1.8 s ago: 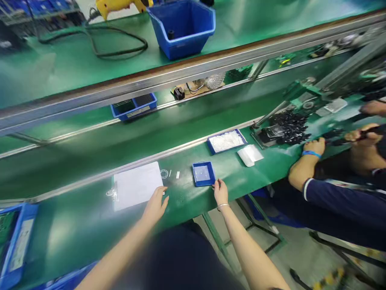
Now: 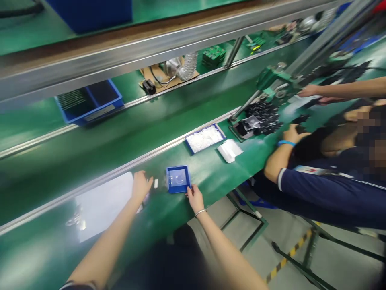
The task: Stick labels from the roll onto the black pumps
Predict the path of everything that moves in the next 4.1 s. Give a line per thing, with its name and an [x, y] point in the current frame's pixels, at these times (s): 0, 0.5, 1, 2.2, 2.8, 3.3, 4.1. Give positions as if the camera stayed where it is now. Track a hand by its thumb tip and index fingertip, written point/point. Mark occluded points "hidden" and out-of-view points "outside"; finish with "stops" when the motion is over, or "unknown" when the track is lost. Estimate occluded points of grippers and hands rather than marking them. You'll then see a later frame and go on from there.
green metal stool frame: [238, 226] [238, 226] [238, 226] [238, 226] [230, 219] [224, 217] [236, 233]
left hand: [152, 178]/[148, 172] [158, 186]/[154, 181] [156, 190]/[159, 180] [179, 191]/[177, 179] [197, 229]/[206, 218] [195, 225]/[206, 214] [194, 231]/[202, 220]
right hand: [186, 187]/[187, 186] [187, 186]/[187, 187] [190, 192]/[189, 191] [250, 199]/[250, 196] [253, 267]/[254, 266] [247, 245]/[246, 246] [248, 250]/[250, 260]

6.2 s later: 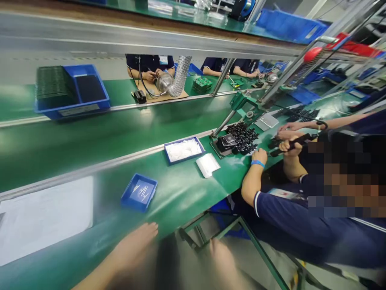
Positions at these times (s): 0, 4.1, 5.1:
roll of labels: [207, 165] [193, 174] [178, 196]

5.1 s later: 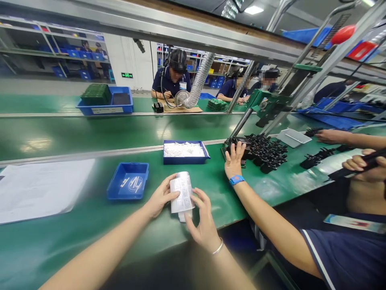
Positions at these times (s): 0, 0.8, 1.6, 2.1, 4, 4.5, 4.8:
roll of labels: [181, 194] [179, 197] [199, 168] [198, 162] [189, 193] [179, 188] [176, 189]
left hand: [179, 193]/[177, 175] [179, 195]/[178, 175] [185, 212]/[186, 189] [184, 211]/[192, 190] [171, 194]/[174, 178] [163, 188]/[169, 175] [161, 184]/[168, 175]
right hand: [189, 217]/[191, 198] [189, 200]/[188, 178] [212, 160]/[211, 157] [209, 151]/[209, 149] [200, 205]/[207, 188] [190, 204]/[195, 192] [186, 204]/[191, 193]

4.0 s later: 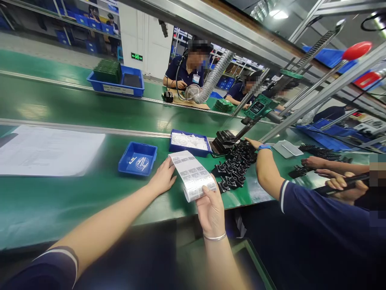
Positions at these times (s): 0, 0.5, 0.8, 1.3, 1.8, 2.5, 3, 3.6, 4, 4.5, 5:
roll of labels: [194, 176] [185, 173] [182, 173] [181, 173] [180, 175] [182, 174] [178, 177] [177, 179] [175, 181] stops
left hand: [176, 177]/[181, 163] [169, 171]/[176, 160] [168, 167]/[175, 160] [166, 164]/[174, 159] [164, 161]/[173, 160] [179, 156]/[180, 159] stops
right hand: [206, 186]/[213, 174] [194, 186]/[198, 178] [190, 186]/[195, 178] [187, 188]/[194, 181] [186, 188]/[188, 183] [193, 173]/[201, 164] [184, 156]/[183, 152] [182, 156]/[182, 154] [182, 159]/[180, 155] stops

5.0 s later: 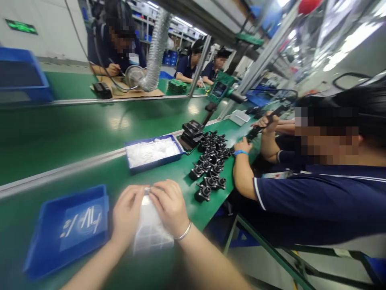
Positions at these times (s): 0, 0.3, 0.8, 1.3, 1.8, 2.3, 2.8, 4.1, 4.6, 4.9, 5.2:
roll of labels: [151, 227] [154, 229] [153, 213] [157, 228] stops
black pump: [203, 193] [203, 193] [203, 193] [203, 193] [203, 193] [199, 191] [208, 225] [196, 250] stops
small white label: [147, 190] [151, 191] [193, 198] [230, 203] [219, 203] [224, 209] [252, 223] [206, 283] [202, 279] stops
left hand: [145, 190]/[149, 191] [146, 192]/[151, 191] [136, 188]/[144, 184] [151, 199]/[137, 178] [186, 257]/[192, 247] [210, 214]/[208, 194] [232, 247]/[216, 218] [199, 255]/[197, 233] [196, 254]/[195, 233] stops
right hand: [155, 195]/[150, 191] [156, 193]/[154, 193] [175, 203]/[173, 203] [235, 207]/[231, 201] [224, 207]/[220, 201] [228, 213]/[226, 208] [259, 225]/[253, 224] [213, 283]/[215, 276] [210, 278]/[214, 272] [209, 278]/[216, 276] [208, 276]/[215, 275]

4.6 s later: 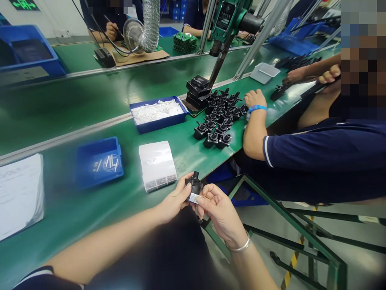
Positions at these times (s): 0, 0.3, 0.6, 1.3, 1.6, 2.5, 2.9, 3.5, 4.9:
black pump: [194, 187] [194, 187] [194, 187] [194, 187] [195, 186] [194, 186] [192, 185] [196, 189] [204, 189]
left hand: [191, 184]/[194, 175] [190, 183]/[194, 176] [190, 184]/[195, 176] [190, 183]/[194, 175] [190, 184]/[194, 175] [195, 189]/[195, 176] [199, 191]/[196, 175] [195, 184]/[202, 183] [195, 190]/[200, 171]
right hand: [199, 197]/[205, 196] [199, 196]/[207, 198] [198, 196]/[206, 198] [198, 196]/[206, 197] [197, 196]/[206, 198] [199, 196]/[207, 196] [211, 191]/[217, 195] [202, 189]/[205, 177] [190, 198]/[196, 179]

